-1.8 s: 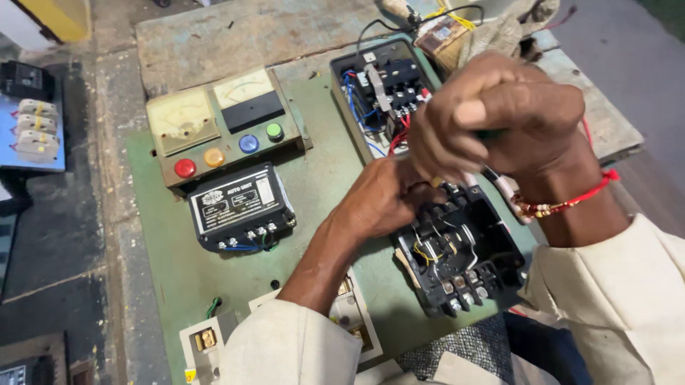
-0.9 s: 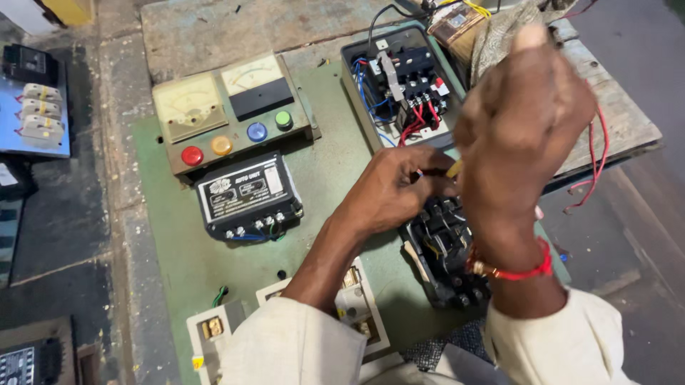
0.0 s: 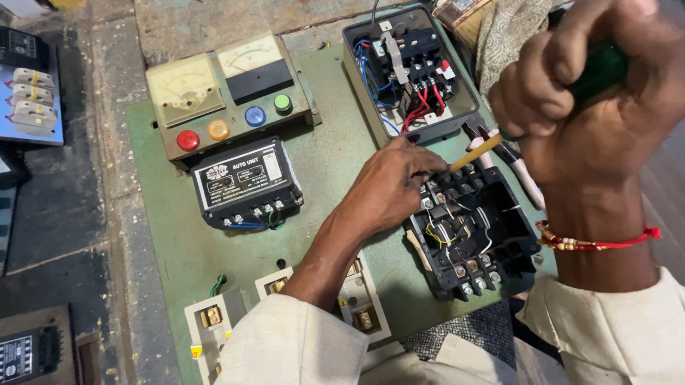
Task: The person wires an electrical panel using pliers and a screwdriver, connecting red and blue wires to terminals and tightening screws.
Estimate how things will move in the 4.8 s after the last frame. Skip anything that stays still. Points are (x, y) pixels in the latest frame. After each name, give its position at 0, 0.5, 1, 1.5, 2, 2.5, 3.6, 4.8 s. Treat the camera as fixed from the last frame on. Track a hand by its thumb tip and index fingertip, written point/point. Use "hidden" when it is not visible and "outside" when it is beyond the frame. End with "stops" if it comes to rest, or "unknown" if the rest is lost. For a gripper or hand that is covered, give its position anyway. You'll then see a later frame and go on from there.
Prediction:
screwdriver with green handle and yellow shaft: (508, 133) (485, 141) (491, 134) (499, 129) (497, 145) (486, 131) (576, 194) (557, 129)
left hand: (416, 179)/(442, 168) (419, 178)/(445, 173) (408, 166)/(401, 169) (410, 167)/(411, 173) (409, 169)/(413, 165) (409, 170)/(409, 168) (411, 163)/(405, 178) (414, 156)/(399, 169)
right hand: (652, 13)/(578, 100) (571, 16)/(542, 110) (567, 24)/(577, 88) (582, 18)/(566, 90) (611, 33)/(569, 110) (568, 20)/(577, 84) (450, 158)/(450, 142) (436, 113)/(465, 101)

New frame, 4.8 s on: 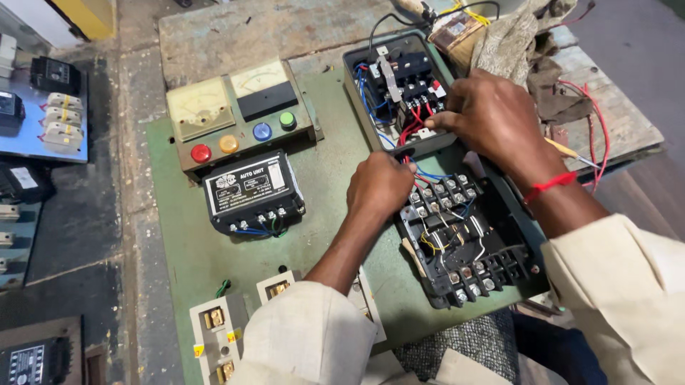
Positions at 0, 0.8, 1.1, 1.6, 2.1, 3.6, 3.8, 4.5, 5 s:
screwdriver with green handle and yellow shaft: (544, 139) (541, 143) (537, 165) (607, 248) (611, 229) (593, 227) (590, 225) (596, 232) (602, 170)
left hand: (413, 167)/(399, 180) (415, 163)/(400, 171) (417, 228)/(399, 215) (445, 286)/(408, 203) (447, 288)/(407, 210) (452, 293)/(445, 236) (451, 293)/(449, 242) (454, 293)/(446, 241) (457, 251)/(440, 201)
right hand: (431, 127)/(458, 116) (422, 123)/(454, 107) (494, 170)/(510, 169) (555, 230)/(552, 214) (506, 245)/(494, 224) (505, 236)/(485, 204) (504, 237)/(483, 205) (508, 223)/(504, 214) outside

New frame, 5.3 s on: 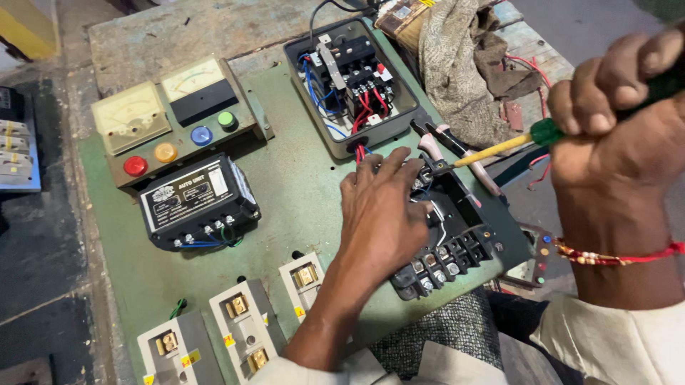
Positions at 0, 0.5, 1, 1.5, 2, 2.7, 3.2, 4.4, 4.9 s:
screwdriver with green handle and yellow shaft: (537, 135) (515, 125) (470, 129) (473, 118) (484, 115) (495, 141) (531, 134) (488, 147) (474, 146)
left hand: (418, 209)/(414, 162) (404, 210)/(431, 173) (403, 208)/(411, 155) (401, 208)/(394, 148) (396, 205)/(401, 159) (399, 207)/(405, 163) (402, 215)/(413, 172) (406, 214)/(416, 180) (407, 214)/(405, 166)
right hand: outside/(647, 97) (666, 22)/(597, 86) (555, 20)/(516, 107) (557, 8)/(535, 97) outside/(519, 79) (616, 0)/(574, 95) (652, 31)/(625, 100) (613, 70)/(543, 132) (576, 17)/(553, 122)

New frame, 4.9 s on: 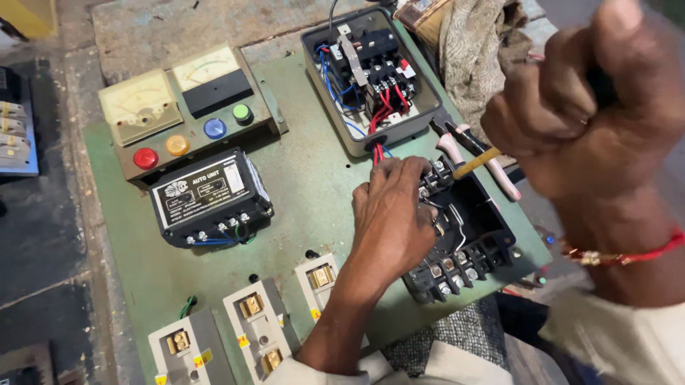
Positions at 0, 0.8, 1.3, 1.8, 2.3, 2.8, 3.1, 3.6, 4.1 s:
screwdriver with green handle and yellow shaft: (503, 148) (520, 142) (500, 135) (491, 137) (445, 125) (374, 174) (383, 209) (367, 208) (369, 212)
left hand: (423, 214)/(423, 165) (423, 180)/(427, 164) (443, 173)/(470, 146) (446, 160)/(480, 141) (463, 149)/(448, 148) (415, 179)/(402, 217) (403, 221)/(384, 252) (375, 230)/(367, 230) (376, 234)/(364, 230)
right hand: (626, 13)/(588, 124) (619, 17)/(564, 105) outside/(527, 99) outside/(521, 78) (561, 96)/(526, 109) (455, 197)/(463, 185) (453, 193)/(456, 184) (455, 188)/(456, 181) (466, 195)/(465, 184)

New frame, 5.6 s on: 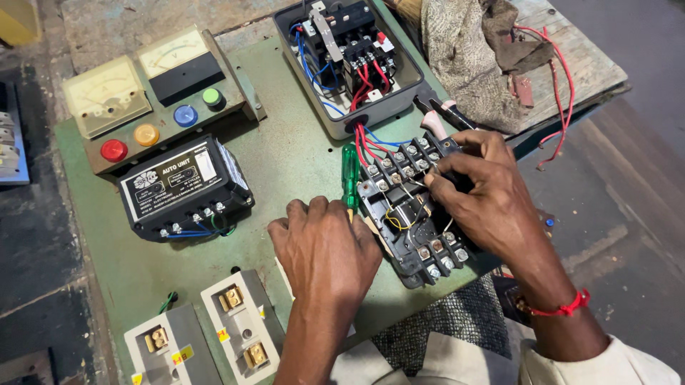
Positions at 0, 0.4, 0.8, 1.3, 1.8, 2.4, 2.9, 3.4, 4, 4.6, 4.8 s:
screwdriver with green handle and yellow shaft: (350, 202) (349, 203) (346, 192) (353, 163) stops
left hand: (358, 225)/(342, 220) (357, 224)/(341, 220) (359, 209)/(348, 199) (419, 178)/(423, 165) (408, 186)/(415, 177) (404, 184)/(408, 176) (399, 187)/(400, 172) (402, 196)/(411, 180) (413, 192)/(419, 176) (414, 194)/(415, 175) (420, 194)/(418, 163)
right hand: (432, 183)/(438, 172) (435, 186)/(438, 172) (433, 185)/(437, 170) (437, 191)/(435, 174) (437, 178)/(435, 165) (436, 180)/(436, 164) (439, 182)/(437, 170) (441, 184)/(441, 171) (439, 187)/(438, 168) (443, 183)/(443, 168) (446, 180)/(446, 168)

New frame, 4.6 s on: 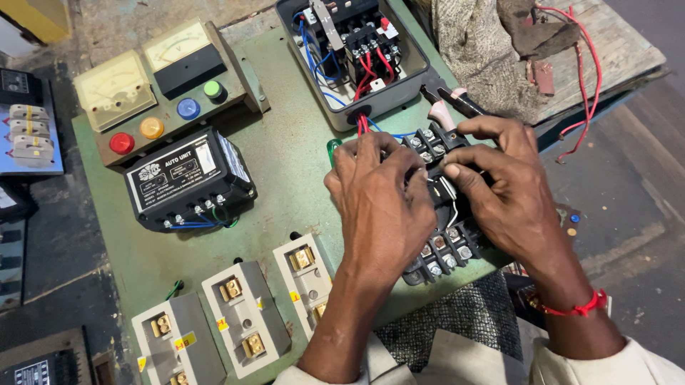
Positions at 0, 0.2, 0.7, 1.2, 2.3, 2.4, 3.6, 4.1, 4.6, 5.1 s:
screwdriver with green handle and yellow shaft: (335, 163) (335, 163) (335, 163) (335, 163) (331, 176) (329, 178) (661, 55) (554, 55) (517, 59) (509, 62)
left hand: (418, 185)/(419, 165) (424, 185)/(422, 152) (421, 192)/(424, 144) (417, 192)/(425, 149) (360, 193)/(345, 174) (354, 196)/(339, 186) (427, 166)/(422, 133) (461, 209)/(432, 161) (472, 205)/(428, 154) (472, 204)/(426, 154)
right hand: (450, 172)/(450, 157) (454, 169)/(455, 157) (452, 173)/(453, 163) (452, 168)/(452, 156) (444, 159)/(450, 154) (444, 160)/(450, 154) outside/(660, 38) (598, 27)/(595, 19) (579, 27)/(572, 12) (582, 22)/(563, 5)

